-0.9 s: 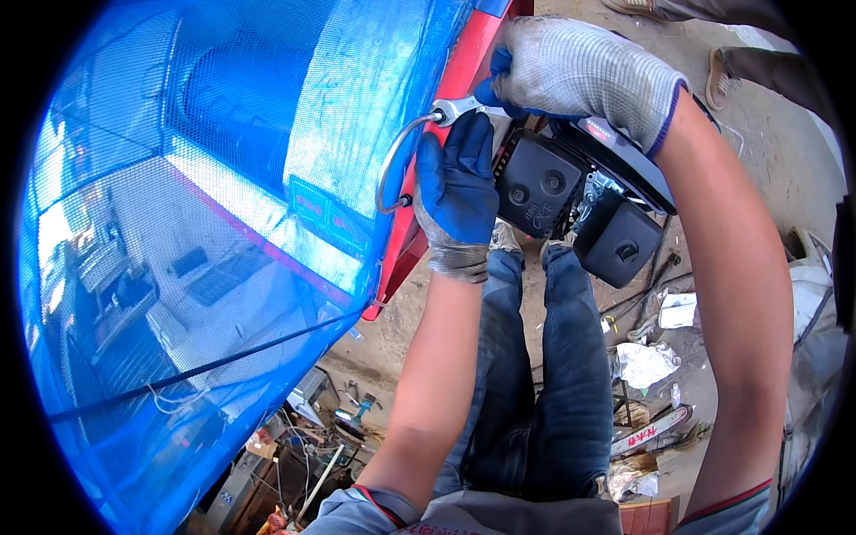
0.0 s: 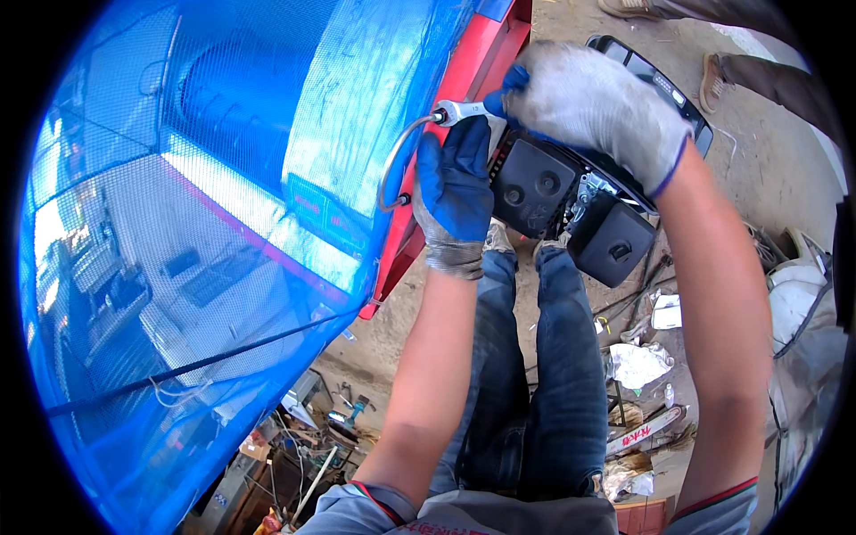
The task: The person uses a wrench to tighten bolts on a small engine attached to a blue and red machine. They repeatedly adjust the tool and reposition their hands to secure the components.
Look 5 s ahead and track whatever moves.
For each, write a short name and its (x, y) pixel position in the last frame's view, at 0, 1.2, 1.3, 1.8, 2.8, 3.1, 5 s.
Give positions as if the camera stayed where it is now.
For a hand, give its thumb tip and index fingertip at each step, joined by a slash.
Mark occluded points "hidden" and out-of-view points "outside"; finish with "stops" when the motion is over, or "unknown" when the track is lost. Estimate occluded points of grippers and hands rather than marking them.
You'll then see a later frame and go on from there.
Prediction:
silver wrench: (472, 111) (473, 117) (470, 110) (471, 112) (427, 176) (402, 168) (353, 229)
left hand: (423, 144)/(452, 113) (424, 140)/(452, 109) (425, 142)/(449, 112) (424, 141)/(450, 114) (419, 144)/(432, 100) (406, 127)/(406, 99) (368, 206)/(375, 188)
right hand: (501, 103)/(527, 104) (514, 126)/(530, 121) (495, 115)/(523, 101) (496, 114)/(524, 99) (436, 225)/(434, 210) (400, 216)/(411, 182) (352, 264)/(370, 217)

